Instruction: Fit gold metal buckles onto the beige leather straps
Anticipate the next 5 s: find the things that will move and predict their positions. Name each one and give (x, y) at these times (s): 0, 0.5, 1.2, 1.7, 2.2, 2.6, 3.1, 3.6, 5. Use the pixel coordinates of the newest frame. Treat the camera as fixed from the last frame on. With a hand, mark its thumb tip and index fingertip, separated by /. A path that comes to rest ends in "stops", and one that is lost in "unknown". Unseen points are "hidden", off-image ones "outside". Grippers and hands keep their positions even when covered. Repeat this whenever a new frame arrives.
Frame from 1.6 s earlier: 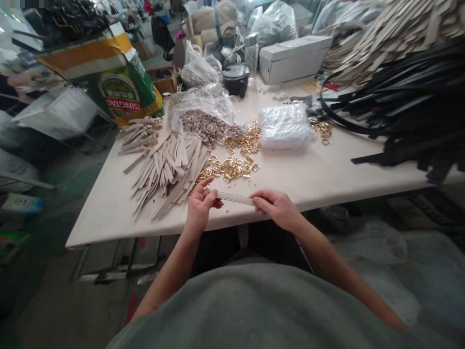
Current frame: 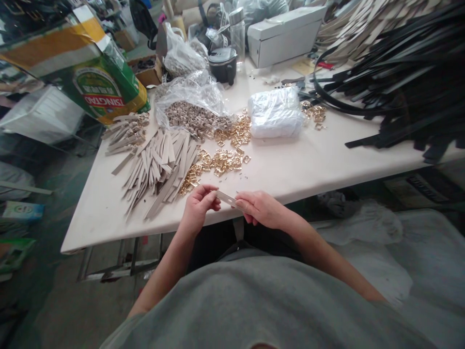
beige leather strap: (230, 200) (233, 200) (235, 200) (236, 195) (244, 191) (293, 183) (296, 185) stops
left hand: (218, 192)/(217, 190) (219, 192)/(220, 190) (221, 194)/(221, 187) (229, 193)/(224, 179) (237, 187)/(230, 171) (217, 145)/(218, 146) (223, 121)/(222, 122) (231, 146)/(234, 141) (229, 138)/(230, 137)
right hand: (235, 203)/(237, 213) (238, 199)/(237, 212) (239, 198)/(239, 210) (234, 197)/(234, 196) (245, 188)/(247, 194) (265, 171)/(267, 178) stops

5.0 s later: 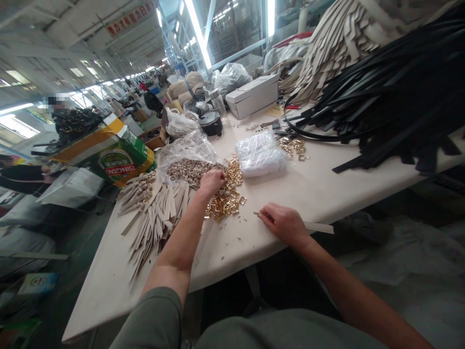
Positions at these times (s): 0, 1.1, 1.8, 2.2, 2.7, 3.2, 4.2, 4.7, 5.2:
beige leather strap: (295, 223) (262, 248) (260, 267) (242, 258) (243, 258) (244, 257) (238, 241) (245, 272) (235, 235)
small beige keeper loop: (223, 176) (231, 245) (237, 263) (239, 256) hidden hidden hidden hidden hidden
gold metal buckle: hidden hidden hidden hidden hidden (217, 217) (218, 228) (223, 235) (232, 234)
left hand: (223, 181)/(225, 180) (229, 247)/(227, 246) (240, 269)/(238, 264) (241, 262)/(238, 263) (232, 251)/(231, 251) (218, 220)/(217, 218) (217, 227)/(215, 223) (221, 235)/(216, 231) (230, 236)/(229, 229)
right hand: (260, 213)/(263, 218) (238, 249)/(242, 253) (244, 261)/(234, 244) (240, 261)/(236, 253) (245, 261)/(251, 265) (248, 256)/(252, 263) (235, 240)/(239, 245) (231, 242)/(232, 247) (235, 238)/(234, 240)

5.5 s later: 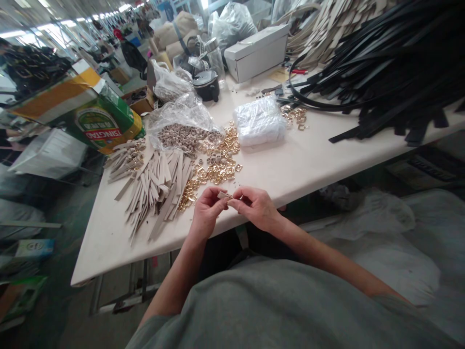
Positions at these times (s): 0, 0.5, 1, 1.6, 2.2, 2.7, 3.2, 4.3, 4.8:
beige leather strap: (231, 198) (231, 202) (225, 205) (224, 204) (224, 201) (227, 221) (227, 187) (244, 159) (244, 159)
gold metal buckle: (229, 199) (229, 203) (224, 204) (227, 206) (229, 200) (228, 213) (231, 180) (248, 169) (247, 169)
left hand: (229, 198)/(224, 194) (227, 203)/(224, 199) (223, 203)/(221, 199) (226, 204)/(224, 204) (225, 204)/(228, 196) (229, 218)/(230, 210) (224, 197)/(223, 197) (211, 163)/(211, 164) (199, 162)/(201, 160)
right hand: (228, 201)/(232, 205) (230, 206)/(233, 211) (235, 211)/(235, 215) (230, 207)/(231, 212) (228, 202)/(236, 209) (230, 213)/(241, 217) (231, 190)/(236, 191) (246, 176)/(248, 182) (245, 178)/(247, 183)

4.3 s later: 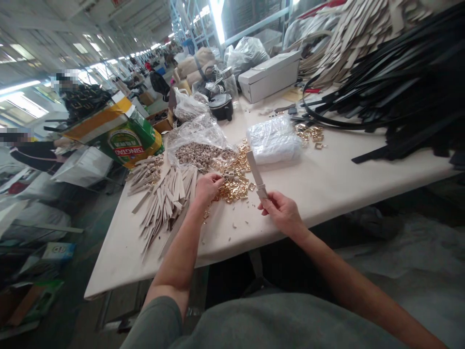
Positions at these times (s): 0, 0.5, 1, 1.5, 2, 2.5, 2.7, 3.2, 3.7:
beige leather strap: (258, 179) (257, 178) (255, 185) (235, 187) (234, 193) (239, 202) (233, 195) (237, 191) (232, 199)
gold metal buckle: (262, 189) (261, 189) (258, 193) (240, 198) (245, 204) (247, 210) stops
small beige keeper loop: hidden (213, 178) (221, 186) (233, 201) (241, 208) (244, 212) (244, 214) (244, 210) (243, 207)
left hand: (223, 180)/(224, 181) (212, 178)/(214, 176) (222, 184)/(221, 182) (233, 204)/(229, 204) (241, 211)/(237, 204) (245, 216)/(243, 210) (246, 217)/(246, 212) (250, 216)/(248, 212) (247, 211)/(244, 205)
right hand: (260, 197)/(261, 202) (259, 199)/(261, 204) (254, 202)/(258, 207) (237, 206)/(242, 212) (244, 213)/(251, 219) (247, 217)/(248, 221) (250, 217)/(246, 219) (245, 213)/(246, 216) (247, 212)/(249, 221)

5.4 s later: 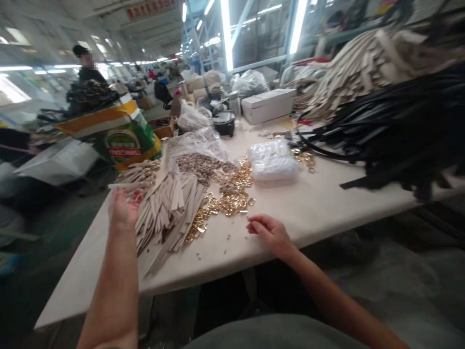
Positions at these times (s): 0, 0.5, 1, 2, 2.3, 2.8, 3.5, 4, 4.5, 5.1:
beige leather strap: hidden hidden (190, 202) (220, 208) (241, 215) (239, 209) (232, 210) (258, 210) (253, 218) (252, 227)
bunch of beige straps: hidden hidden (195, 203) (250, 238) (250, 238) (250, 238) (222, 219) (185, 198) (189, 190) (189, 190)
left hand: (126, 183)/(129, 182) (193, 218)/(188, 208) (195, 215)/(192, 214) (205, 209)/(199, 212) (234, 224)/(230, 223) (238, 240)/(229, 226) (234, 222)/(232, 220) (191, 190)/(188, 194) (247, 238)/(245, 238) (258, 258)/(255, 269)
right hand: (254, 220)/(250, 220) (273, 208)/(270, 207) (270, 211)/(267, 209) (251, 218)/(246, 216) (256, 211)/(252, 200) (253, 223)/(247, 220) (237, 226)/(232, 218) (255, 208)/(252, 211) (252, 214)/(246, 206) (252, 213)/(249, 208)

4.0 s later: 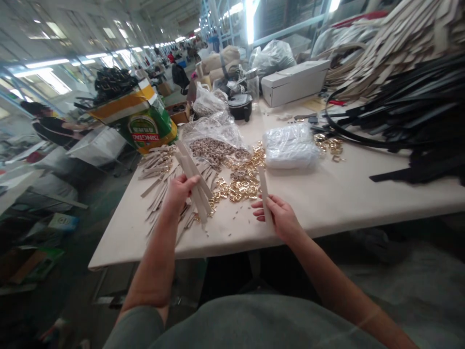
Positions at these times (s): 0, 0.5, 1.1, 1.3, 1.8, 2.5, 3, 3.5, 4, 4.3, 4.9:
beige leather strap: (265, 198) (259, 205) (257, 214) (263, 228) (241, 224) (242, 220) (245, 222) (250, 220) (254, 213) (294, 220) (295, 220)
left hand: (199, 175)/(197, 179) (250, 223)/(249, 223) (259, 242)/(257, 252) (246, 226)/(245, 226) (230, 215)/(223, 202) (232, 214)/(232, 208) (243, 224)/(245, 224) (239, 214)/(240, 221) (252, 214)/(254, 218) (240, 185)/(241, 189) (240, 178)/(235, 181)
right hand: (262, 196)/(259, 198) (258, 202)/(253, 193) (258, 201)/(255, 196) (251, 210)/(245, 212) (238, 229)/(237, 222) (242, 223)/(242, 222) (249, 223)/(248, 226) (253, 224)/(250, 222) (256, 216)/(253, 217) (272, 207)/(271, 213) (272, 207)/(271, 211)

